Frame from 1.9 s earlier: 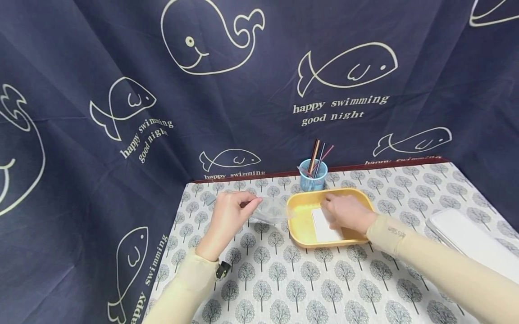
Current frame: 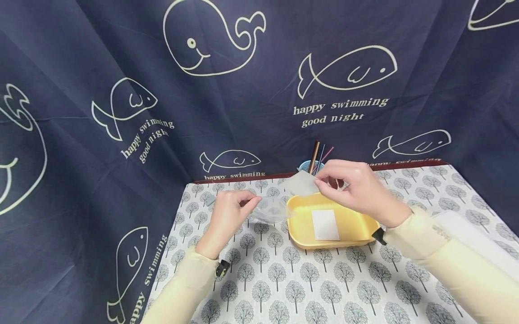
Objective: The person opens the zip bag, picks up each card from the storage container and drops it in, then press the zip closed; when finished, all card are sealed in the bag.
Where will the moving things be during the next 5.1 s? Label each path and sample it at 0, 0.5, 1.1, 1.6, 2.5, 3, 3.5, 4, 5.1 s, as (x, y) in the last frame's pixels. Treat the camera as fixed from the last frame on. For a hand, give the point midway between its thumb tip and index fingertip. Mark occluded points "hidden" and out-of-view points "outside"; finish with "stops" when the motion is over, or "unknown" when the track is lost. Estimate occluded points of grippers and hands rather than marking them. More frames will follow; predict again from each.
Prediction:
thin white square card: (301, 184) (281, 203) (273, 208) (271, 209) hidden hidden hidden hidden hidden
right hand: (322, 185) (303, 200) (290, 211) (287, 210) (273, 212) (270, 212) (277, 207) (297, 195) (329, 212)

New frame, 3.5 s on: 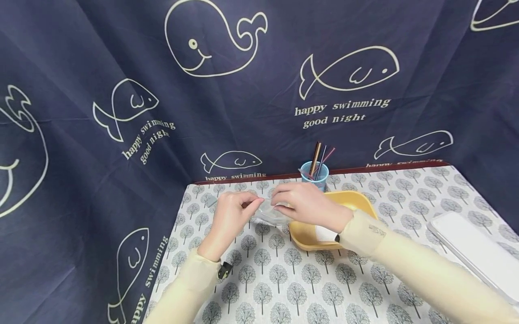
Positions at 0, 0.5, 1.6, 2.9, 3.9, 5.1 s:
thin white square card: (325, 233) (325, 233) (325, 233) (326, 225) (327, 217) hidden
right hand: (278, 208) (298, 196) (330, 213) (332, 224) (338, 210) (315, 195)

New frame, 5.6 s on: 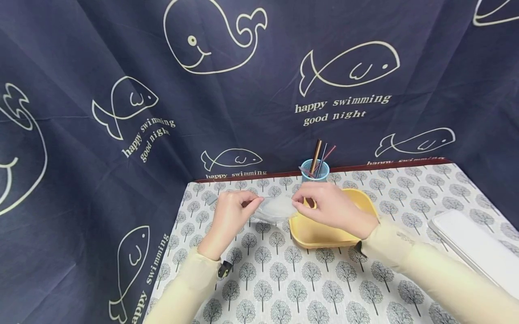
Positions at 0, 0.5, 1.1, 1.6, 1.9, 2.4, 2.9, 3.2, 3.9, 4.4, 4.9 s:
clear plastic zip bag: (269, 212) (269, 211) (268, 213) (267, 215) (266, 215) (266, 213) (266, 208) (268, 206) (266, 206) (263, 209) (258, 223)
thin white square card: (279, 207) (273, 210) (268, 211) hidden hidden hidden hidden hidden hidden hidden hidden
left hand: (267, 200) (267, 201) (268, 201) (269, 201) (270, 200) (268, 198) (264, 196) (264, 196) (258, 197) (247, 202) (254, 206)
right hand: (299, 205) (289, 208) (280, 210) (272, 212) (270, 211) (271, 209) (280, 205) (284, 199) (287, 202) (283, 201) (275, 206)

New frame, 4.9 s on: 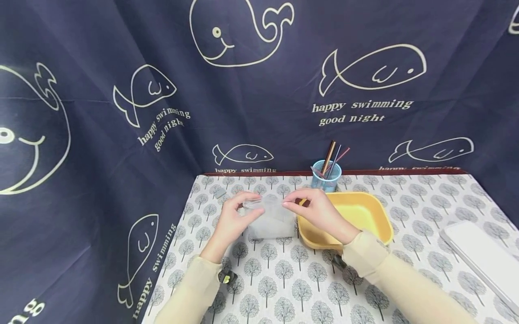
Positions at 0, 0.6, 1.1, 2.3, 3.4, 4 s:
clear plastic zip bag: (270, 220) (272, 219) (273, 222) (273, 220) (271, 221) (272, 236)
left hand: (266, 203) (270, 206) (274, 207) (269, 207) (260, 211) (259, 226)
right hand: (288, 204) (285, 206) (279, 206) (287, 207) (294, 210) (298, 228)

